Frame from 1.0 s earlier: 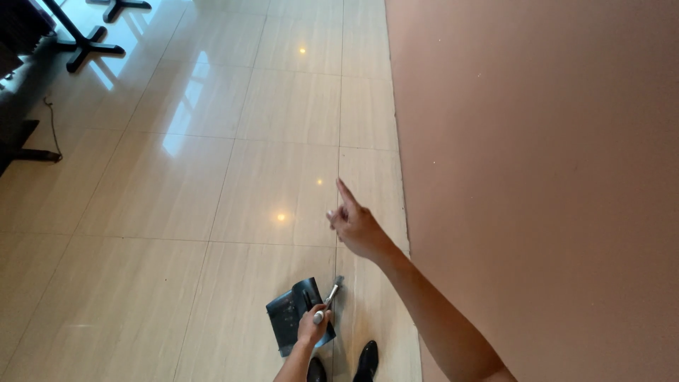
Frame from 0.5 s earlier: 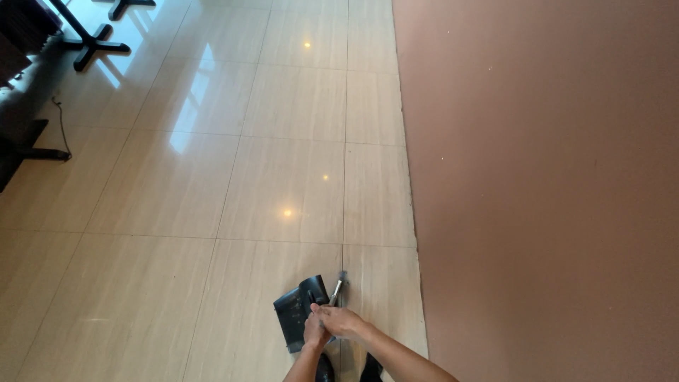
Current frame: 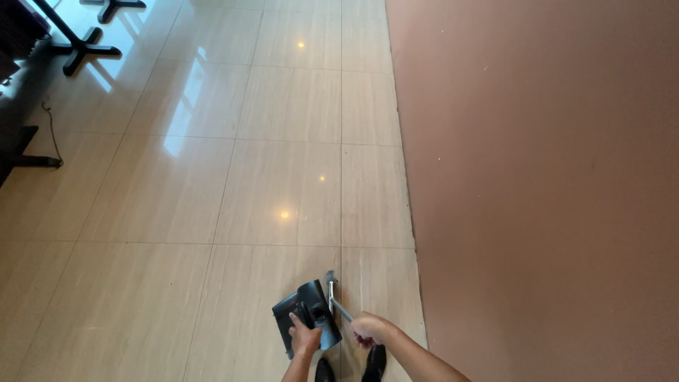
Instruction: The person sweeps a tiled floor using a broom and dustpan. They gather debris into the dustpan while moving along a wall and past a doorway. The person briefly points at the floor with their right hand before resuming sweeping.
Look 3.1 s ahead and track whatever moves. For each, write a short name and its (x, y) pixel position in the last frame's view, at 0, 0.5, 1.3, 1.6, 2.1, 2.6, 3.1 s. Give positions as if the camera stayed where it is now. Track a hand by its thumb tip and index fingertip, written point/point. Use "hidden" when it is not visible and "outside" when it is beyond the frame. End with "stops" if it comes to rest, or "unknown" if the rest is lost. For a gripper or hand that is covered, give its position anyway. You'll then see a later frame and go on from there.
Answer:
black long-handled dustpan: (306, 316) (308, 312) (308, 311) (307, 313) (306, 318) (319, 300) (331, 257)
gray broom: (338, 306) (346, 320) (387, 296) (358, 326) (400, 308) (427, 288) (432, 259)
left hand: (318, 326)/(289, 314) (315, 316)/(288, 306) (299, 325)/(285, 316) (300, 325)/(287, 318) (290, 322)/(289, 311) (300, 287)/(297, 283) (309, 236)/(306, 237)
right hand: (357, 334)/(354, 337) (368, 349)/(359, 342) (405, 334)/(398, 335) (389, 340)/(394, 341) (420, 336)/(421, 338) (434, 305)/(439, 306) (446, 278)/(447, 280)

